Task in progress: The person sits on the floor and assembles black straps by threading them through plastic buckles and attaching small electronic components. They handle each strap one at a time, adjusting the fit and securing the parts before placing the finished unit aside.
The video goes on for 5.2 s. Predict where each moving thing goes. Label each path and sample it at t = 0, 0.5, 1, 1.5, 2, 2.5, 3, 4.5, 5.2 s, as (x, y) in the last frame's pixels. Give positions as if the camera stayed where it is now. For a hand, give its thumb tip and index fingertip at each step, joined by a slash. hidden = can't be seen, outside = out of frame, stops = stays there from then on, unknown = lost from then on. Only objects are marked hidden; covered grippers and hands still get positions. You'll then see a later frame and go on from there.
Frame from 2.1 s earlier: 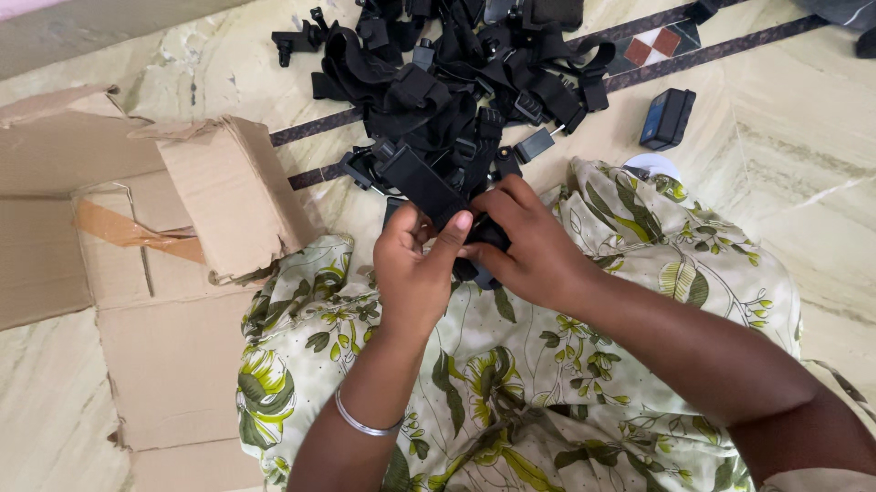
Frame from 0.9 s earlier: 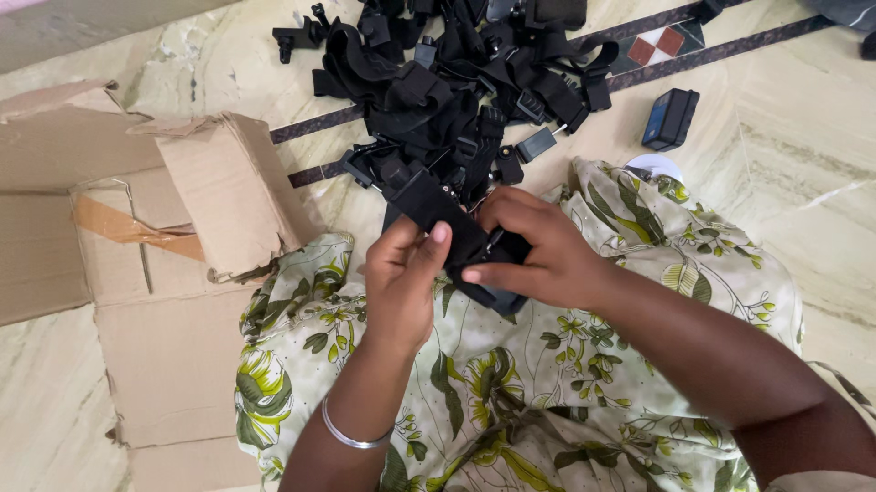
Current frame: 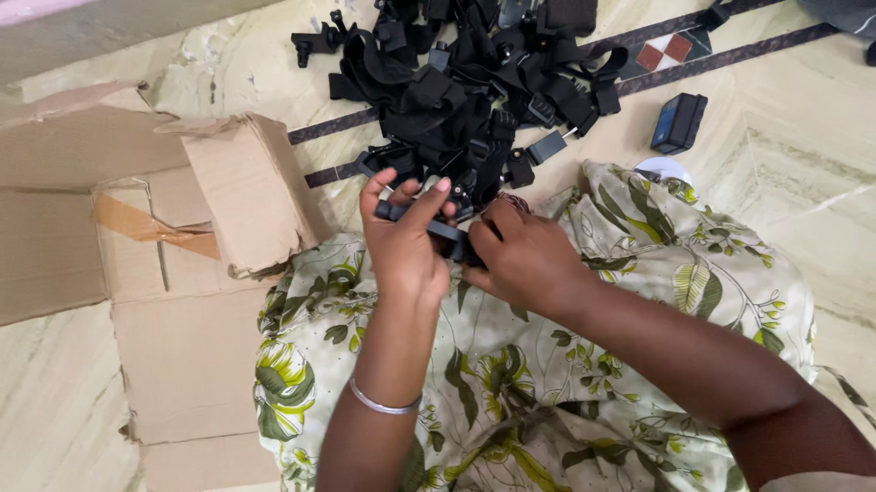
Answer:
black phone holder clamp: (424, 225) (414, 212) (429, 215) (456, 151) (459, 157) (455, 158) (461, 159) (451, 162) (462, 148)
black mount base with strap: (472, 249) (471, 243) (486, 258) (487, 248) (499, 257) (527, 255) (529, 260) (525, 253) (500, 248)
black thumb screw: hidden hidden hidden hidden (501, 202) (520, 205) (537, 209) (543, 180) (536, 197)
left hand: (441, 189)/(394, 179) (464, 207)/(467, 199) (484, 219)/(478, 212) (456, 181)/(478, 194) (458, 196)/(485, 202) (488, 233)/(487, 189) (492, 240)/(494, 197) (491, 242)/(485, 194) (488, 211)/(481, 180)
right hand: (471, 265)/(483, 234) (473, 257)/(481, 222) (472, 271)/(453, 225) (484, 218)/(487, 207) (514, 196)/(522, 216) (538, 179)/(525, 190) (564, 210)/(558, 194) (567, 169)/(563, 152) (521, 210)/(515, 200)

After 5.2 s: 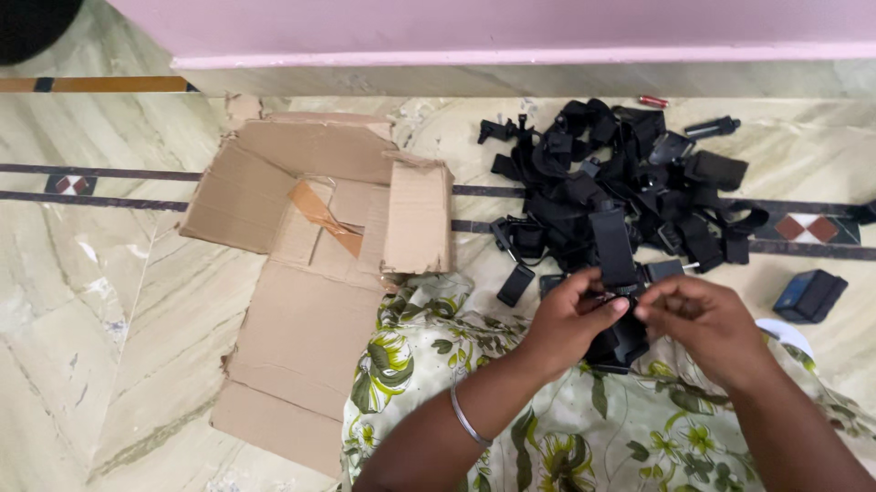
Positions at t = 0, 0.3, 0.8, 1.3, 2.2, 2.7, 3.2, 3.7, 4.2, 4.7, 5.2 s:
black phone holder clamp: (612, 246) (618, 253) (640, 265) (683, 282) (672, 290) (681, 289) (861, 262) (782, 292) (758, 302) (693, 312) (680, 313)
black mount base with strap: (617, 342) (609, 329) (608, 338) (625, 360) (622, 350) (623, 360) (617, 347) (628, 351) (640, 388) stops
black thumb screw: (673, 308) (667, 313) (658, 321) hidden hidden hidden hidden hidden hidden (740, 294) (727, 294)
left hand: (618, 305)/(618, 278) (603, 283)/(606, 266) (604, 294)/(623, 279) (629, 313)/(627, 315) (651, 357)/(633, 332) (652, 356)/(646, 333) (645, 351)/(629, 328) (659, 362)/(646, 331) (666, 389)/(650, 361) (661, 390)/(643, 362) (659, 385)/(634, 351)
right hand: (643, 318)/(640, 307) (641, 307)/(628, 295) (658, 285)/(658, 288) (674, 288)/(683, 245) (673, 299)/(675, 290) (678, 294)/(680, 285) (867, 263)/(866, 234) (809, 310)/(845, 255) (796, 315)/(796, 259) (712, 301)/(696, 268) (688, 292)/(676, 271)

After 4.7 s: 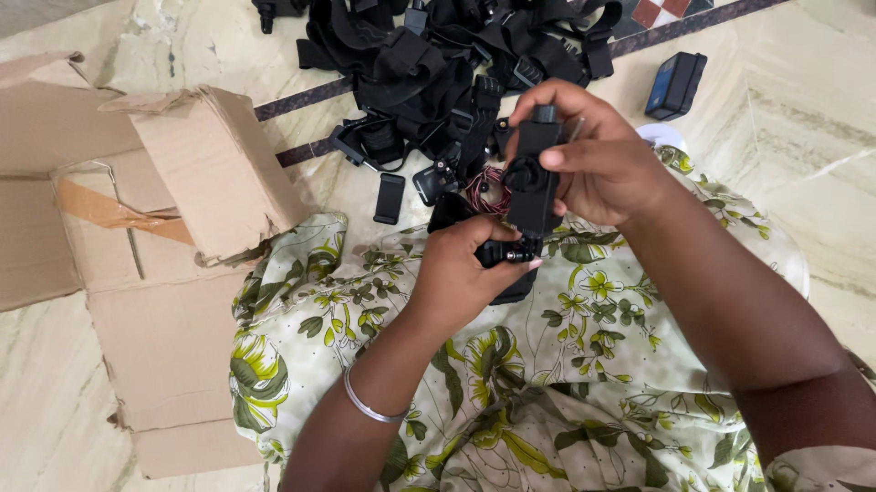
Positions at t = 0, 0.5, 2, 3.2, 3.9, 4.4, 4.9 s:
black phone holder clamp: (534, 175) (523, 180) (522, 185) (517, 184) (453, 253) (343, 349) (319, 400)
black mount base with strap: (512, 273) (511, 274) (512, 286) (488, 264) (494, 284) (491, 339) (458, 377)
black thumb screw: (574, 134) (562, 137) (570, 143) hidden (510, 266) (595, 293) (534, 303)
left hand: (535, 264)/(513, 240) (532, 259)/(499, 235) (536, 276)/(502, 249) (469, 214)/(490, 210) (420, 197)/(474, 186) (347, 287)/(431, 283) (329, 327)/(401, 315)
right hand: (547, 154)/(523, 118) (522, 153)/(506, 130) (538, 147)/(514, 122) (503, 205)/(503, 135) (470, 306)/(435, 246) (564, 315)/(552, 250) (510, 373)/(482, 325)

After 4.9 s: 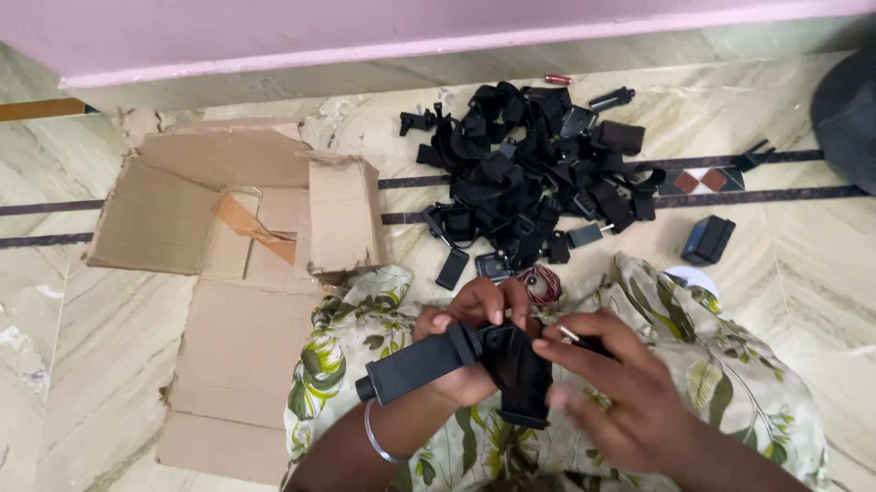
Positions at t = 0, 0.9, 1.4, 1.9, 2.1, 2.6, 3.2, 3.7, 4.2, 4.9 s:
black phone holder clamp: (418, 365) (429, 369) (454, 400) (518, 376) (543, 363) (526, 357) (521, 352) (516, 360) stops
black mount base with strap: (520, 377) (518, 356) (523, 365) (574, 334) (580, 322) (564, 323) (569, 323) (574, 325) (571, 321) (564, 322)
black thumb screw: (586, 343) (553, 398) (558, 418) (623, 382) (613, 373) (593, 369) (608, 363) (616, 370) (611, 375) (606, 373)
left hand: (442, 314)/(488, 324) (452, 317)/(506, 339) (449, 361)/(527, 341) (514, 337)/(518, 325) (517, 339)/(545, 330) (508, 327)/(533, 309) (523, 327)/(542, 310) (525, 338)/(547, 326) (527, 344)/(540, 328) (527, 341)/(537, 325)
right hand: (556, 396)/(544, 349) (528, 376)/(529, 354) (530, 390)/(531, 375) (582, 347)/(595, 327) (580, 342)/(590, 320) (571, 341)/(578, 325) (586, 343)/(580, 321) (591, 352)/(570, 320) (583, 358)/(565, 322) (579, 355)/(568, 325)

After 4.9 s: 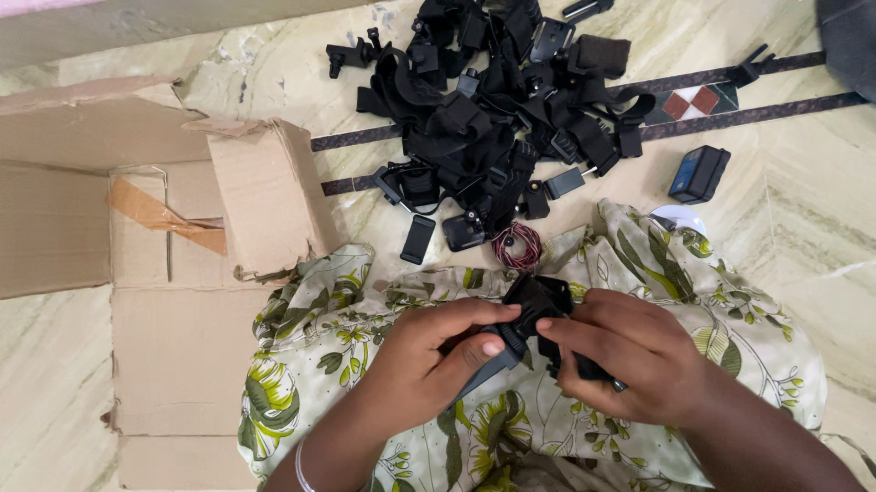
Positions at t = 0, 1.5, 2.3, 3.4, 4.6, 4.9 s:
black phone holder clamp: (487, 361) (493, 368) (490, 382) (479, 406) (446, 421) (443, 414)
black mount base with strap: (543, 312) (537, 301) (524, 307) (525, 322) (508, 357) (500, 369)
black thumb screw: (598, 373) (604, 364) (587, 364) (584, 379) (602, 359) (571, 344)
left hand: (500, 342)/(511, 315) (491, 336)/(504, 309) (475, 303)/(494, 258) (489, 334)/(495, 321) (469, 344)/(465, 343) (469, 343)/(469, 339)
right hand: (564, 348)/(549, 321) (554, 333)/(557, 308) (542, 337)/(534, 308) (538, 360)/(534, 328) (577, 367)/(607, 345) (555, 402)/(538, 333)

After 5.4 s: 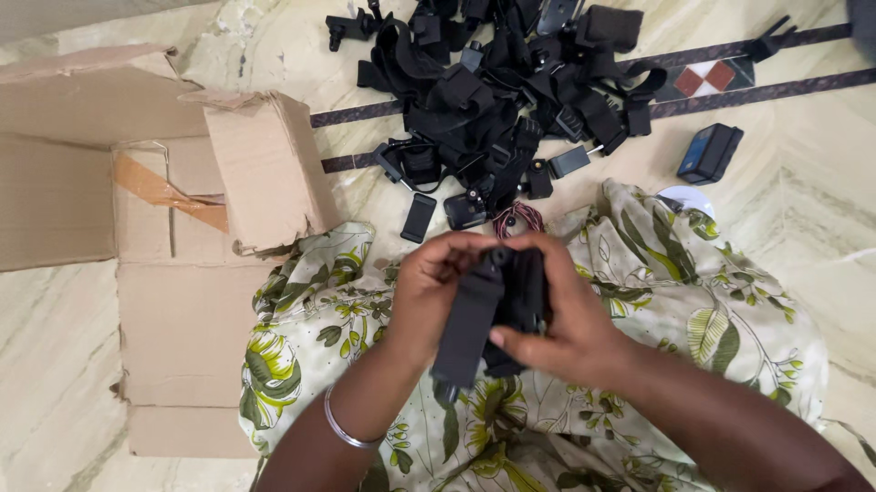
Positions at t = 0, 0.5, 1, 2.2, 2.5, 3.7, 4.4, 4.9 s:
black phone holder clamp: (467, 328) (492, 305) (487, 308) (402, 302) (403, 308) (420, 301) (425, 297) (444, 302)
black mount base with strap: (521, 307) (531, 298) (532, 301) (517, 319) (517, 323) (516, 286) (515, 278) (517, 264)
black thumb screw: hidden hidden hidden hidden hidden (543, 276) (535, 264) (543, 257)
left hand: (479, 278)/(492, 243) (461, 272)/(481, 224) (473, 276)/(493, 261) (455, 328)/(443, 274) (455, 331)/(446, 279) (482, 301)/(461, 261) (487, 293)/(461, 256) (497, 287)/(471, 253)
right hand: (501, 336)/(514, 247) (516, 296)/(500, 232) (512, 300)/(504, 228) (482, 379)/(517, 282) (483, 380)/(517, 286) (546, 293)/(562, 281) (537, 280)/(550, 267) (535, 262)/(550, 243)

